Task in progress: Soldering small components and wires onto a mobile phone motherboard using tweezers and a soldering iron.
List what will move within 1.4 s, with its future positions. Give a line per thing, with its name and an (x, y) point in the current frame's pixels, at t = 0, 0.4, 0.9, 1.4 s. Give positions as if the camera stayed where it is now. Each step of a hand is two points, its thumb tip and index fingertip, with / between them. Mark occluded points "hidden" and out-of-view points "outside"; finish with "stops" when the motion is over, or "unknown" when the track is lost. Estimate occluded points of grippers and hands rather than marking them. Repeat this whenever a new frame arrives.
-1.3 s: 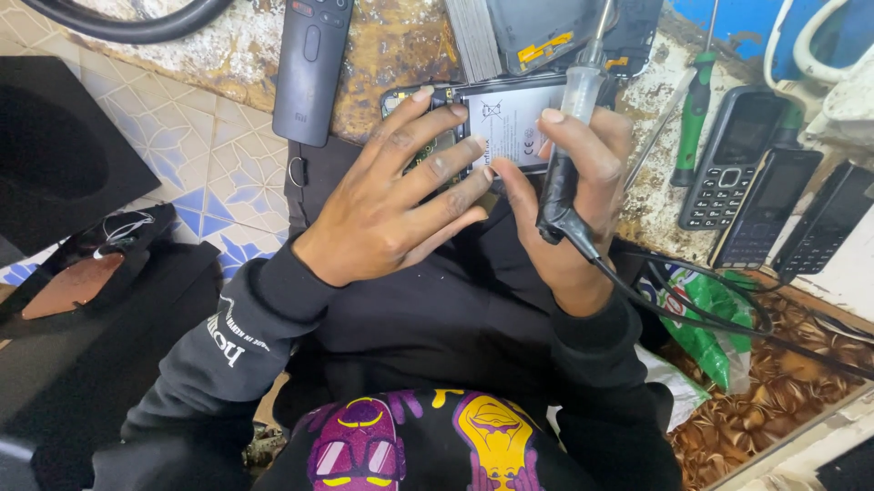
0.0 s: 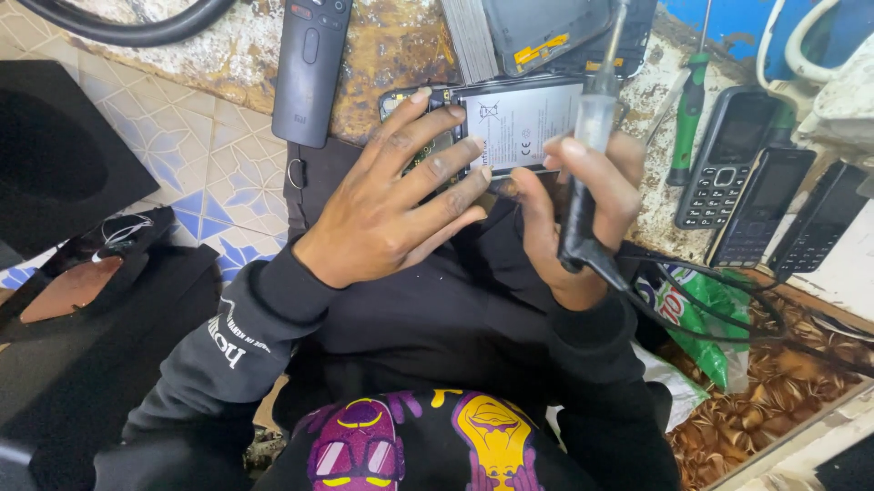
soldering iron with black and clear handle: (593, 128) (663, 254) (447, 47) (393, 5)
left hand: (491, 213)/(481, 175) (490, 216)/(483, 181) (487, 228)/(479, 196) (485, 229)/(476, 200)
right hand: (522, 173)/(568, 155) (666, 310)/(706, 256) (454, 100)/(481, 24) (390, 47)/outside

